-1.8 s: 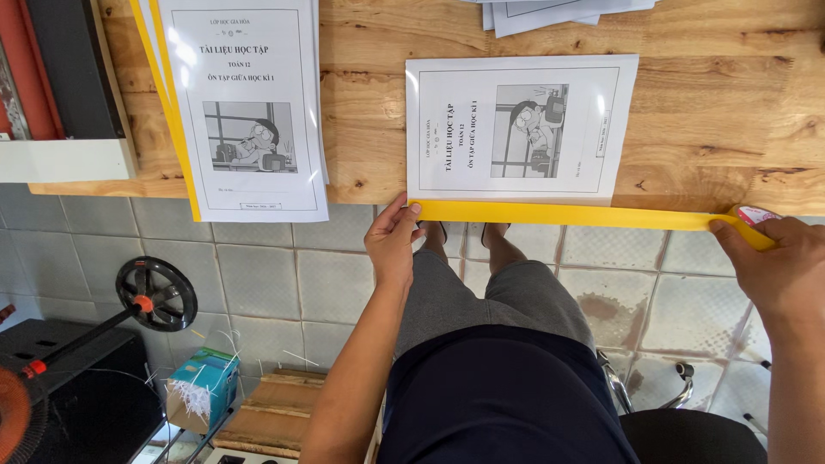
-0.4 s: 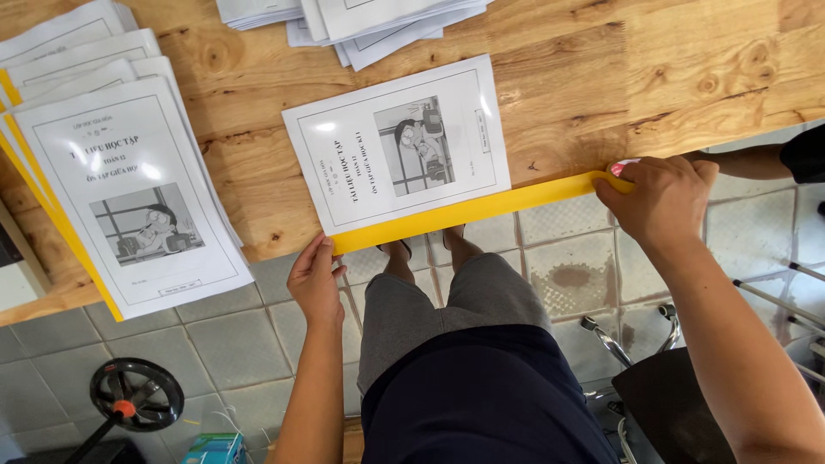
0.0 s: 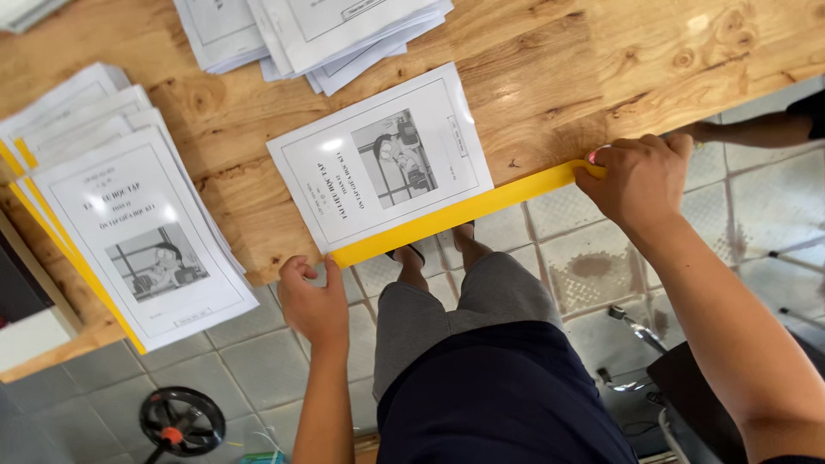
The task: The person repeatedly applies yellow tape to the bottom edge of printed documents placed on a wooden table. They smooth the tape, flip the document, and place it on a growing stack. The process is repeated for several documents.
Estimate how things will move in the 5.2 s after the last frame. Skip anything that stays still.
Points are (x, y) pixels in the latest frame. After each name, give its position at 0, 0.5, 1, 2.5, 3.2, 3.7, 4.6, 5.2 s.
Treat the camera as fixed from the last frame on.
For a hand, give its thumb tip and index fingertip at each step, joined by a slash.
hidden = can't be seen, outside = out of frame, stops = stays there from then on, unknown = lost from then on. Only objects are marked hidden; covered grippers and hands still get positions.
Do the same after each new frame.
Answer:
yellow tape roll: (599, 162) (598, 163) (601, 160) (569, 124) stops
white printed booklet: (383, 161) (383, 161) (383, 161) (383, 161) (385, 187) (400, 181) (391, 183) (386, 179)
left hand: (332, 258)/(305, 256) (491, 195)/(418, 138) (502, 188)/(413, 142) (342, 303)/(304, 280) (351, 282)/(352, 269) (424, 331)/(397, 305) (374, 258)/(376, 257) (372, 256)/(374, 255)
right hand: (578, 169)/(596, 164) (586, 165)/(598, 166) (592, 160)/(604, 161) (454, 258)/(445, 210) (490, 256)/(484, 214) (449, 248)/(444, 247) (383, 264)/(390, 244) (516, 210)/(537, 196)

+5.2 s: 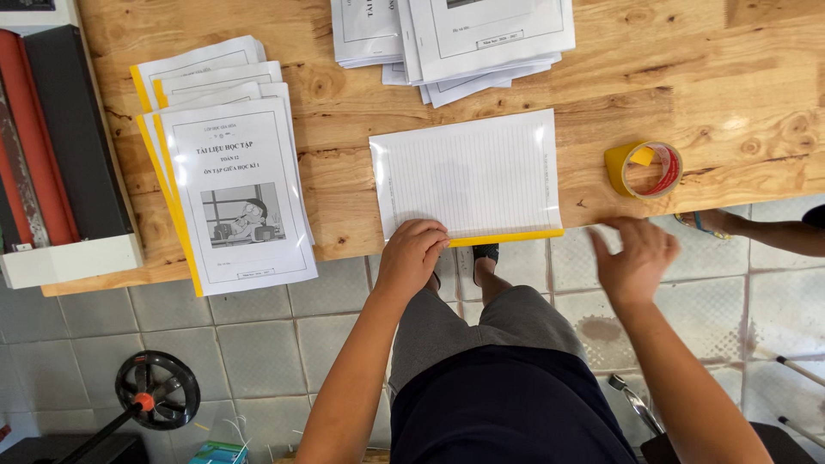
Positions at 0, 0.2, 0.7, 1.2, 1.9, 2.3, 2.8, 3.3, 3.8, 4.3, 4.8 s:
left hand: (445, 241)/(445, 242) (444, 240)/(443, 241) (458, 249)/(436, 233) (383, 253)/(328, 234) (456, 247)/(445, 234) (458, 236)/(451, 231) (459, 235)/(453, 231) (455, 238)/(447, 231) (395, 254)/(384, 246) (377, 244)/(349, 223) (377, 240)/(333, 218)
right hand: (584, 233)/(607, 224) (568, 232)/(576, 215) (464, 245)/(471, 239) (465, 245)/(469, 240) (537, 245)/(543, 212) (558, 229)/(567, 223) (570, 209)/(573, 192) (536, 247)/(542, 210) (425, 248)/(422, 226) (400, 246)/(405, 237) (383, 265)/(376, 236)

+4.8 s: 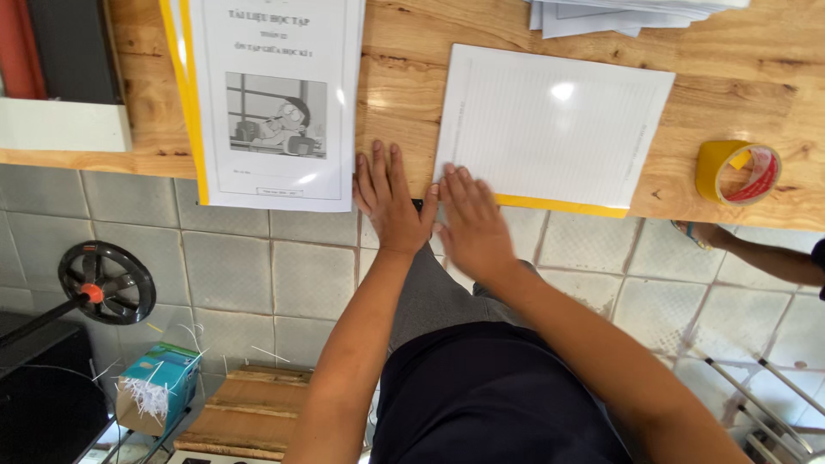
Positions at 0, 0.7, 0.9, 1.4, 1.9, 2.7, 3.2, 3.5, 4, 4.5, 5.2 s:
yellow tape roll: (739, 171) (739, 171) (739, 171) (739, 171) (739, 171) (739, 171) (565, 257) (553, 270) (555, 283) (553, 352) (622, 421)
white printed booklet: (550, 130) (550, 130) (554, 174) (310, 129) (277, 85) stops
white printed booklet: outside outside outside outside (555, 138) (534, 143) stops
left hand: (436, 184)/(392, 145) (501, 222)/(500, 179) (535, 235)/(553, 211) (239, 125)/(228, 120) (478, 228)/(481, 192) (511, 226)/(508, 207) (564, 233)/(587, 242) (546, 250)/(552, 246) (497, 241)/(505, 240) (455, 254)/(468, 251) (346, 218)/(358, 217)
right hand: (444, 214)/(446, 180) (670, 248)/(718, 216) (648, 131)/(706, 73) (642, 141)/(625, 107) (598, 238)/(603, 191) (698, 210)/(739, 196) (628, 326)/(625, 314) (614, 337)/(607, 324) (593, 353)/(594, 331) (633, 401)/(616, 396) (670, 276)/(681, 290)

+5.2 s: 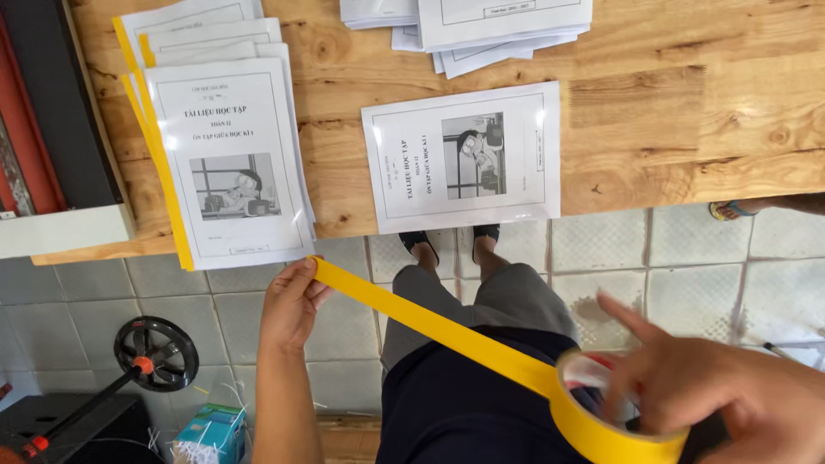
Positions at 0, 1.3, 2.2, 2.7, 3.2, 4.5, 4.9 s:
yellow tape roll: (616, 410) (693, 211) (684, 206) (681, 204) (673, 200) (690, 198) (681, 294)
left hand: (305, 262)/(317, 259) (388, 230)/(379, 216) (376, 224)/(375, 214) (379, 222)/(378, 213) (387, 222)/(374, 216) (573, 203)/(516, 129) (571, 205)/(507, 135)
right hand: (595, 260)/(613, 270) (663, 223)/(682, 222) (660, 221)/(677, 214) (654, 216)/(666, 211) (651, 209)/(662, 206) (668, 199)/(683, 202) (682, 271)/(669, 286)

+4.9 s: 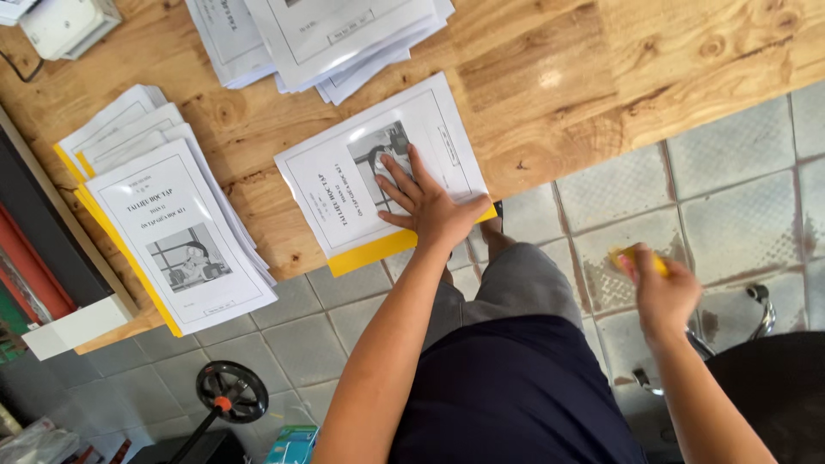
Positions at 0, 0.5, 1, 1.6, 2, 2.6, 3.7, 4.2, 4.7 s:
yellow tape roll: (641, 263) (565, 130) stops
white printed booklet: (385, 173) (385, 173) (385, 173) (380, 196) (342, 207) (390, 184) (380, 182) stops
left hand: (488, 200)/(403, 148) (442, 261)/(420, 220) (367, 285)/(334, 256) (352, 281)/(350, 262) (323, 332)/(294, 324) (383, 263)/(374, 252) (375, 248)/(374, 247) (381, 255)/(353, 234) (316, 267)/(260, 259)
right hand: (630, 239)/(626, 256) (487, 233)/(469, 192) (409, 272)/(391, 235) (474, 264)/(469, 222) (386, 261)/(387, 254) (432, 242)/(431, 249) (500, 210)/(512, 199) (386, 247)/(393, 243) (386, 247)/(394, 244)

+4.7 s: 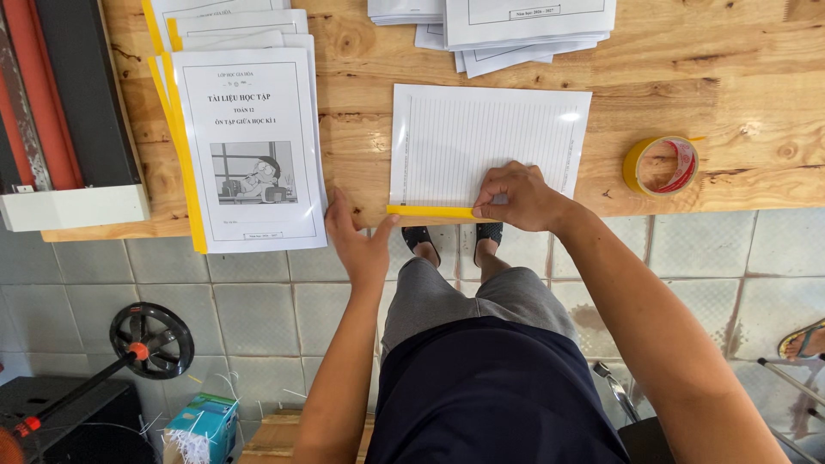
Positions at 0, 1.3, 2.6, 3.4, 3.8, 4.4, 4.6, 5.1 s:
white printed booklet: (489, 153) (495, 137) (486, 142) (476, 147) (481, 153) (481, 153) (481, 153) (440, 222)
left hand: (391, 216)/(336, 190) (473, 206)/(469, 200) (406, 224)/(395, 204) (388, 210)/(358, 186) (378, 210)/(353, 182) (385, 211)/(351, 185) (425, 223)/(404, 188) (346, 259)/(348, 244)
right hand: (477, 216)/(481, 216) (571, 206)/(578, 201) (484, 214)/(487, 185) (410, 213)/(419, 202) (412, 207)/(415, 198) (529, 252)/(551, 211) (596, 242)/(628, 207) (513, 58)/outside

